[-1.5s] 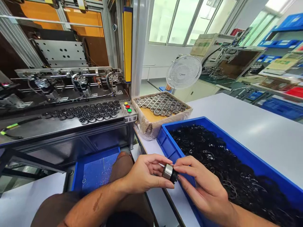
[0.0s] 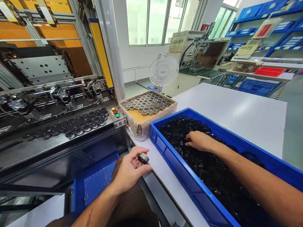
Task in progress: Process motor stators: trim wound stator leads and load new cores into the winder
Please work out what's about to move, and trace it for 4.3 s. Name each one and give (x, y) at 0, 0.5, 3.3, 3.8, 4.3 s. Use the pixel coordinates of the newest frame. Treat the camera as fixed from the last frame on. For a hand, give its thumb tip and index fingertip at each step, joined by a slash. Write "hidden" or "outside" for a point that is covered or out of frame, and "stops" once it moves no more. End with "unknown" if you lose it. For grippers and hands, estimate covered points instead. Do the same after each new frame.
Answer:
left hand: (151, 162)/(149, 150) (154, 168)/(155, 150) outside (3, 173)/outside outside
right hand: (186, 141)/(188, 141) (168, 145)/(168, 145) unknown

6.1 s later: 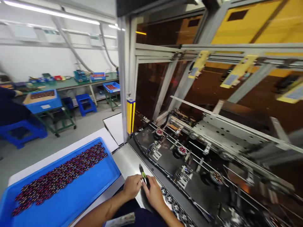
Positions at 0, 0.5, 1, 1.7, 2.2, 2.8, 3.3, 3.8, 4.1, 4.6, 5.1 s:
green-handled wire cutters: (143, 175) (144, 176) (144, 176) (144, 177) (140, 161) (150, 134) (151, 133) (171, 155) (171, 155) (172, 163) (213, 192)
left hand: (140, 179)/(143, 180) (140, 180)/(142, 183) (139, 180)/(139, 186) (141, 180)/(139, 185) (144, 181)/(141, 182) (142, 180)/(139, 187) stops
right hand: (146, 179)/(144, 175) (144, 180)/(145, 175) (144, 180)/(145, 175) (144, 179)/(145, 175) (144, 155)/(138, 159) (150, 129)/(149, 130) (150, 128)/(149, 129) (174, 148)/(171, 148) (174, 149)/(171, 148) (180, 159)/(173, 155) (219, 188)/(212, 186)

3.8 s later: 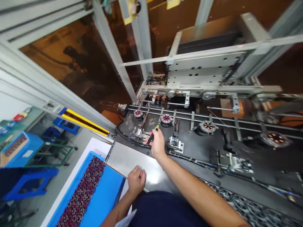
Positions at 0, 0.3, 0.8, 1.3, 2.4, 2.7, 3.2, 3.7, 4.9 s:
green-handled wire cutters: (154, 133) (156, 131) (150, 148) (204, 147) (298, 176) (288, 168) (255, 213) (151, 171) (155, 173)
left hand: (142, 169)/(142, 177) (142, 168)/(142, 177) (142, 169)/(143, 177) (143, 169)/(141, 177) (145, 171)/(141, 178) (145, 171)/(141, 178) (146, 170)/(142, 178) (151, 176)/(150, 185) (139, 116)/(139, 111)
right hand: (152, 126)/(151, 126) (154, 126)/(152, 126) (153, 142)/(148, 139) (206, 143)/(201, 142) outside/(289, 167) (299, 168)/(280, 161) (264, 225)/(229, 185) (149, 185)/(153, 168) (165, 123)/(163, 120)

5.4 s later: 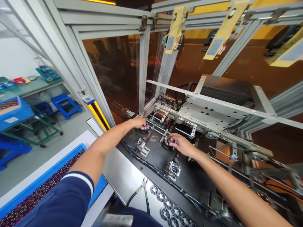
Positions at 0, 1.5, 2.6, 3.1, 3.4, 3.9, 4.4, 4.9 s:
red-wire wound stator: (144, 126) (121, 171) stops
red-wire wound stator: (171, 140) (126, 175) stops
copper-wire wound stator: (205, 163) (205, 163) (207, 170) (127, 171) (110, 173) (114, 176) (117, 180) (117, 177)
copper-wire wound stator: hidden (266, 199) (255, 193) (256, 193) (200, 188) (125, 181) stops
unwound black-capped stator core: hidden hidden hidden hidden hidden hidden (161, 217) (150, 221)
left hand: (145, 127)/(146, 123) (173, 165)/(177, 158) (208, 177)/(208, 176) (129, 181)/(133, 181) (112, 179)/(112, 181) (117, 179)/(117, 176) (119, 197)/(120, 190) (147, 224)/(153, 205)
right hand: (166, 141)/(169, 142) (266, 203)/(257, 198) (251, 192)/(250, 188) (252, 185)/(254, 187) unknown

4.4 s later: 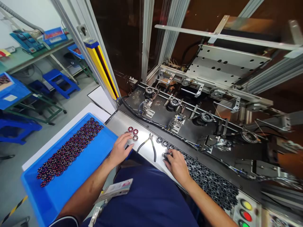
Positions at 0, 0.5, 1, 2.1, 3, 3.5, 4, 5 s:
unwound black-capped stator core: (167, 156) (162, 150) (160, 146) (149, 90) (149, 91) (150, 90) stops
left hand: (133, 144)/(133, 139) (161, 150)/(162, 144) (160, 150)/(160, 140) (124, 124)/(124, 121) (125, 124)/(125, 122) (120, 127)/(118, 125) (153, 143)/(155, 138) (169, 154)/(168, 144)
right hand: (167, 157)/(166, 157) (160, 153)/(157, 147) (165, 149)/(159, 144) (147, 91)/(147, 89) (147, 92)/(148, 91) (150, 95)/(149, 91) (146, 91)/(145, 85) (178, 153)/(171, 149)

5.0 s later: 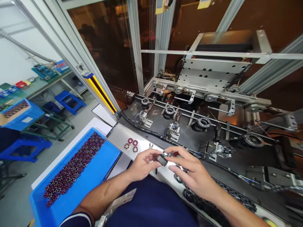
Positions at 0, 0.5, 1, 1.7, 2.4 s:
unwound black-capped stator core: (162, 160) (167, 130) (169, 109) stops
unwound black-capped stator core: hidden (165, 152) (165, 152) (154, 145) (162, 161)
left hand: (162, 165)/(162, 154) (161, 160)/(162, 150) (162, 161)/(163, 156) (156, 146)/(157, 142) (163, 169)/(161, 155)
right hand: (168, 164)/(161, 160) (168, 131)/(168, 139) (167, 111)/(166, 110) (168, 112)/(168, 109) (168, 163)/(159, 155)

